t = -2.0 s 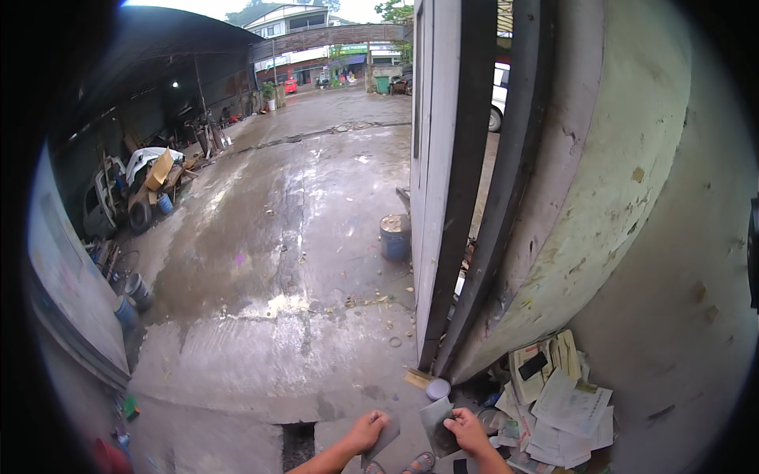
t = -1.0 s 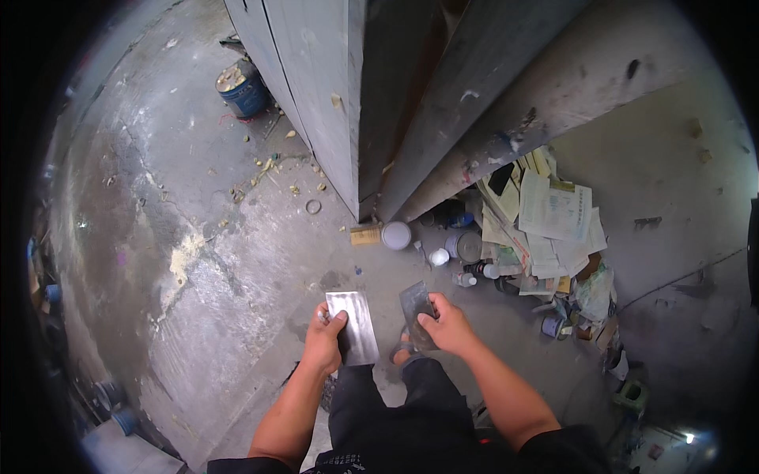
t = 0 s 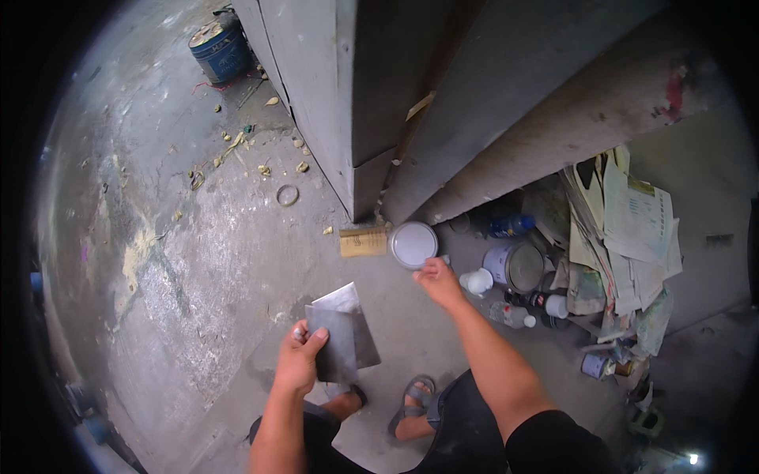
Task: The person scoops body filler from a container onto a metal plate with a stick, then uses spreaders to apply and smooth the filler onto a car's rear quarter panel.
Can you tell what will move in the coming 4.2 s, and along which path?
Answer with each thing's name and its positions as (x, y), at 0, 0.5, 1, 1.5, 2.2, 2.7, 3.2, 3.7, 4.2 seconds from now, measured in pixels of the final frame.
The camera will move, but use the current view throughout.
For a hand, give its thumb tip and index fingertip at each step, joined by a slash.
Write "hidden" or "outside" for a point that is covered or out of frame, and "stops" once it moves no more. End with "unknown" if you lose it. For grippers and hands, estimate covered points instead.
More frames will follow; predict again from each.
steel mixing plate: (332, 344) (296, 346) (297, 340) (299, 335) (298, 326) (301, 323) (292, 319) (294, 325) (311, 312)
dark steel spreader: (353, 320) (315, 319) (318, 313) (321, 308) (321, 299) (324, 296) (315, 288) (317, 295) (330, 278)
round can of yellow body filler: (414, 246) (412, 242) (412, 266) (414, 270) (409, 277) stops
round metal lid with white top: (414, 244) (412, 241) (412, 264) (411, 267) (402, 274) (403, 276) (392, 273) (364, 317) (364, 321)
left hand: (326, 330)/(324, 327) (288, 332)/(284, 327) (289, 326)/(286, 321) (290, 322)/(288, 316) (288, 313)/(287, 308) (292, 309)/(291, 304) (282, 304)/(282, 299) (282, 310)/(281, 304) (297, 296)/(296, 287)
right hand: (412, 275)/(425, 259) (397, 266)/(415, 227) (404, 290)/(404, 246) (391, 281)/(410, 245) (387, 294)/(393, 254) (392, 299)/(385, 261) (385, 270)/(390, 248) (381, 302)/(361, 314) (357, 314)/(342, 293)

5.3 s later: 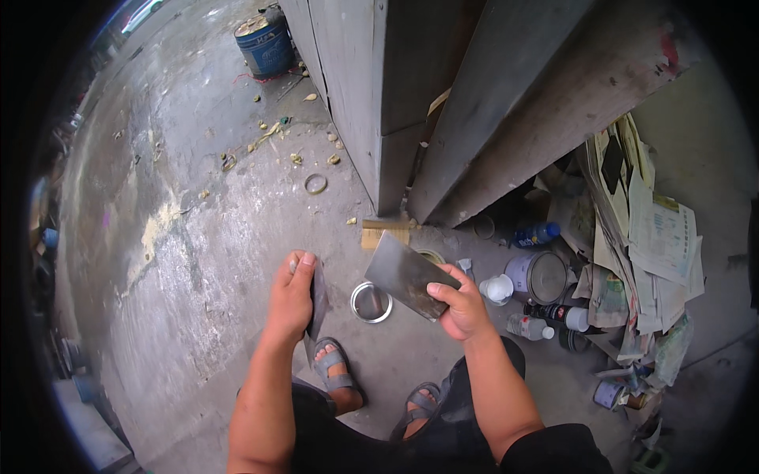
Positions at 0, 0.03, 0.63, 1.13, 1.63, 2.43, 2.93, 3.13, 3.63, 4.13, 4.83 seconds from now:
steel mixing plate: (315, 306) (314, 304) (308, 318) (332, 342) (327, 331) (337, 337) (324, 318) (321, 315) (315, 327) (315, 329) (374, 336)
dark steel spreader: (412, 277) (411, 282) (411, 302) (395, 300) (378, 287) (436, 228) (428, 268) (425, 267) (417, 265) (417, 271) (414, 273)
left hand: (303, 251)/(316, 270) (302, 250)/(314, 268) (310, 261)/(316, 283) (353, 297)/(354, 304) (337, 282)/(337, 285) (352, 285)/(350, 300) (315, 256)/(334, 280) (316, 261)/(331, 291) (314, 275)/(322, 309) (316, 271)/(325, 314) (395, 316)/(392, 294)
right hand: (433, 286)/(427, 270) (433, 288)/(427, 272) (428, 294)/(431, 273) (404, 283)/(422, 260) (416, 254)/(418, 250) (459, 238)/(450, 227) (430, 280)/(427, 270) (419, 277)/(418, 269) (423, 275)/(420, 265) (425, 281)/(417, 277) (423, 279)/(416, 274)

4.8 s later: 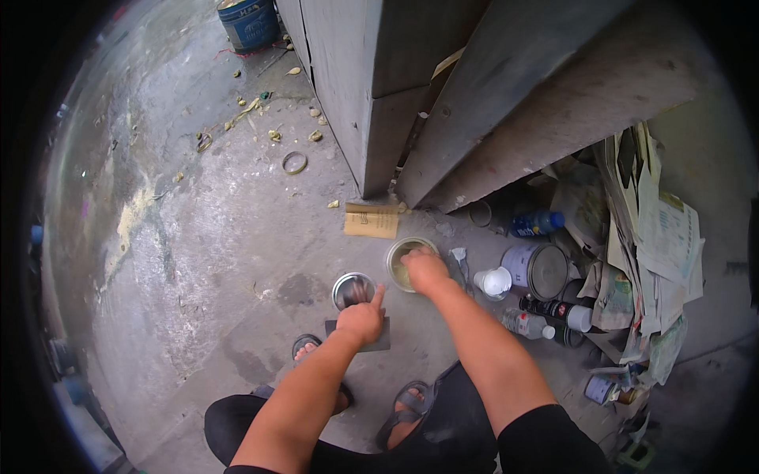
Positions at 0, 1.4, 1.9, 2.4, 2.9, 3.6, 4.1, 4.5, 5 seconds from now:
steel mixing plate: (359, 334) (367, 314) (384, 283) (426, 301) (428, 326) (423, 269) (403, 266) (398, 262) (372, 244)
dark steel spreader: (404, 263) (436, 262) (483, 272) (521, 305) (501, 306) (523, 259) (486, 279) (467, 276) (463, 249)
left hand: (383, 312)/(379, 287) (374, 290)/(367, 289) (382, 263)/(385, 256) (414, 296)/(433, 262) (406, 325)/(419, 286) (399, 278)/(399, 231) (387, 275)/(376, 234) (383, 277)/(371, 237) (358, 258)/(344, 215)
right hand: (413, 271)/(406, 264) (460, 273)/(446, 264) (502, 292)/(492, 275) (541, 336)/(558, 330) (520, 332)/(525, 339) (526, 290)/(542, 259) (482, 327)/(484, 276) (471, 323)/(466, 262) (481, 287)/(476, 246)

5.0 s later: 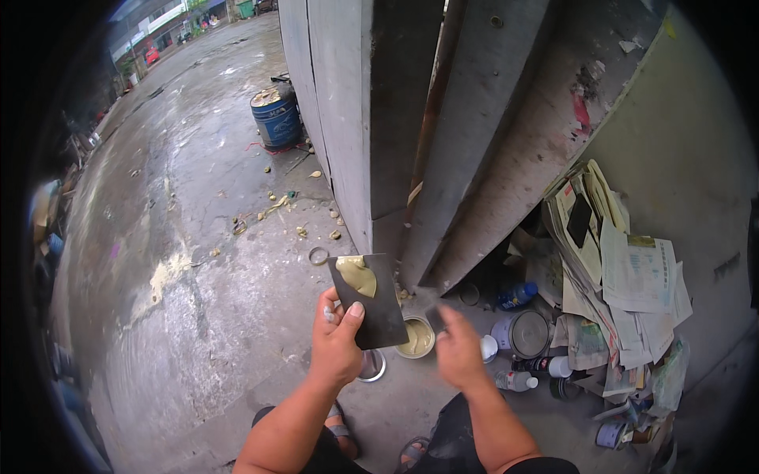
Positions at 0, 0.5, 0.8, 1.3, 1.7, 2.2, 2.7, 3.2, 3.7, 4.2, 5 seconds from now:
steel mixing plate: (369, 301) (388, 319) (390, 328) (284, 297) (234, 321) (255, 298) (272, 290) (279, 288) (305, 288) outside hidden
dark steel spreader: (432, 310) (433, 315) (422, 288) (299, 271) (247, 294) (266, 271) (285, 263) (295, 264) (322, 268) (461, 441) hidden
round metal lid with white top: (370, 365) (370, 365) (370, 365) (370, 365) (365, 362) (369, 335) (409, 332) (411, 336) (413, 321) (413, 321) hidden
left hand: (361, 307)/(354, 286) (378, 321)/(374, 298) (376, 329)/(378, 301) (268, 306)/(267, 282) (214, 329)/(212, 305) (237, 307)/(237, 287) (253, 297)/(252, 278) (264, 296)/(263, 275) (295, 297)/(291, 276) outside/(427, 455) unknown
right hand: (446, 335)/(440, 307) (438, 312)/(435, 296) (431, 297)/(436, 276) (380, 349)/(379, 349) (382, 366)/(390, 368) (385, 344)/(385, 338) (410, 358)/(407, 356) (419, 344)/(423, 351) (401, 362)/(396, 363) outside unknown

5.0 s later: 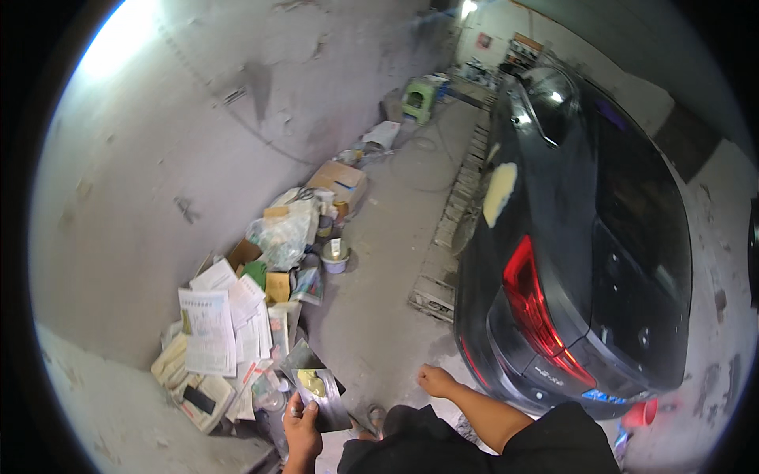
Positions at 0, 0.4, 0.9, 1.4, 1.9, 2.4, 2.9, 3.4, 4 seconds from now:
steel mixing plate: (323, 399) (376, 305) (433, 195) (420, 138) (440, 114) (451, 95) (459, 86) (471, 89) (482, 95)
dark steel spreader: (308, 363) (375, 273) (439, 174) (430, 127) (451, 110) (478, 99) (471, 91) (483, 97) (482, 97)
left hand: (314, 404)/(309, 385) (368, 307)/(370, 291) (426, 190)/(431, 187) (415, 133)/(420, 134) (437, 110)/(441, 114) (447, 91)/(449, 93) (455, 83)/(460, 85) (467, 86)/(472, 88) (473, 91)/(478, 92)
right hand: (419, 379)/(421, 377) (448, 348)/(449, 353) (458, 194)/(443, 196) (453, 142)/(441, 142) (458, 112)/(441, 108) (469, 98)/(476, 99) (463, 92)/(471, 90) (475, 96)/(482, 96) (474, 95)/(481, 96)

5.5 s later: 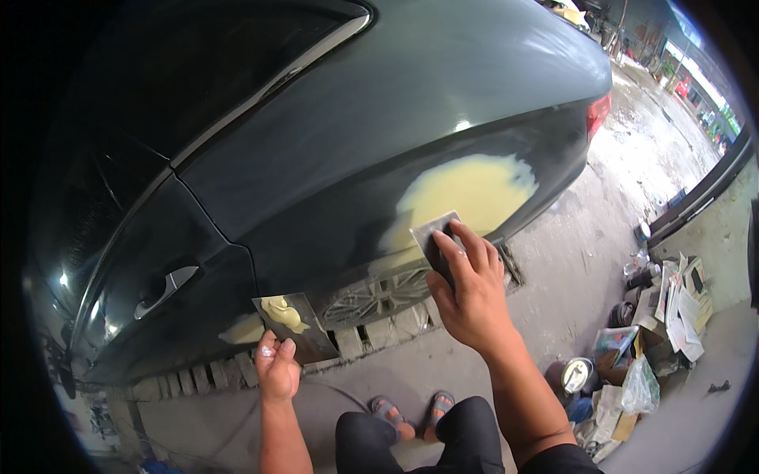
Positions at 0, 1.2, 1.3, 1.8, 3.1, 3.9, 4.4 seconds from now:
steel mixing plate: (296, 328) (290, 289) stops
dark steel spreader: (441, 244) (385, 192) (385, 191) (377, 198) (380, 276) (371, 271) (360, 279)
left hand: (290, 345)/(287, 321) (285, 301)/(284, 283) (285, 301)/(284, 283) (285, 303)/(283, 283) stops
right hand: (437, 279)/(441, 238) (382, 218)/(380, 183) (380, 218)/(379, 183) (374, 224)/(373, 191) (376, 298)/(372, 273) (367, 293)/(362, 266) (359, 296)/(351, 273)

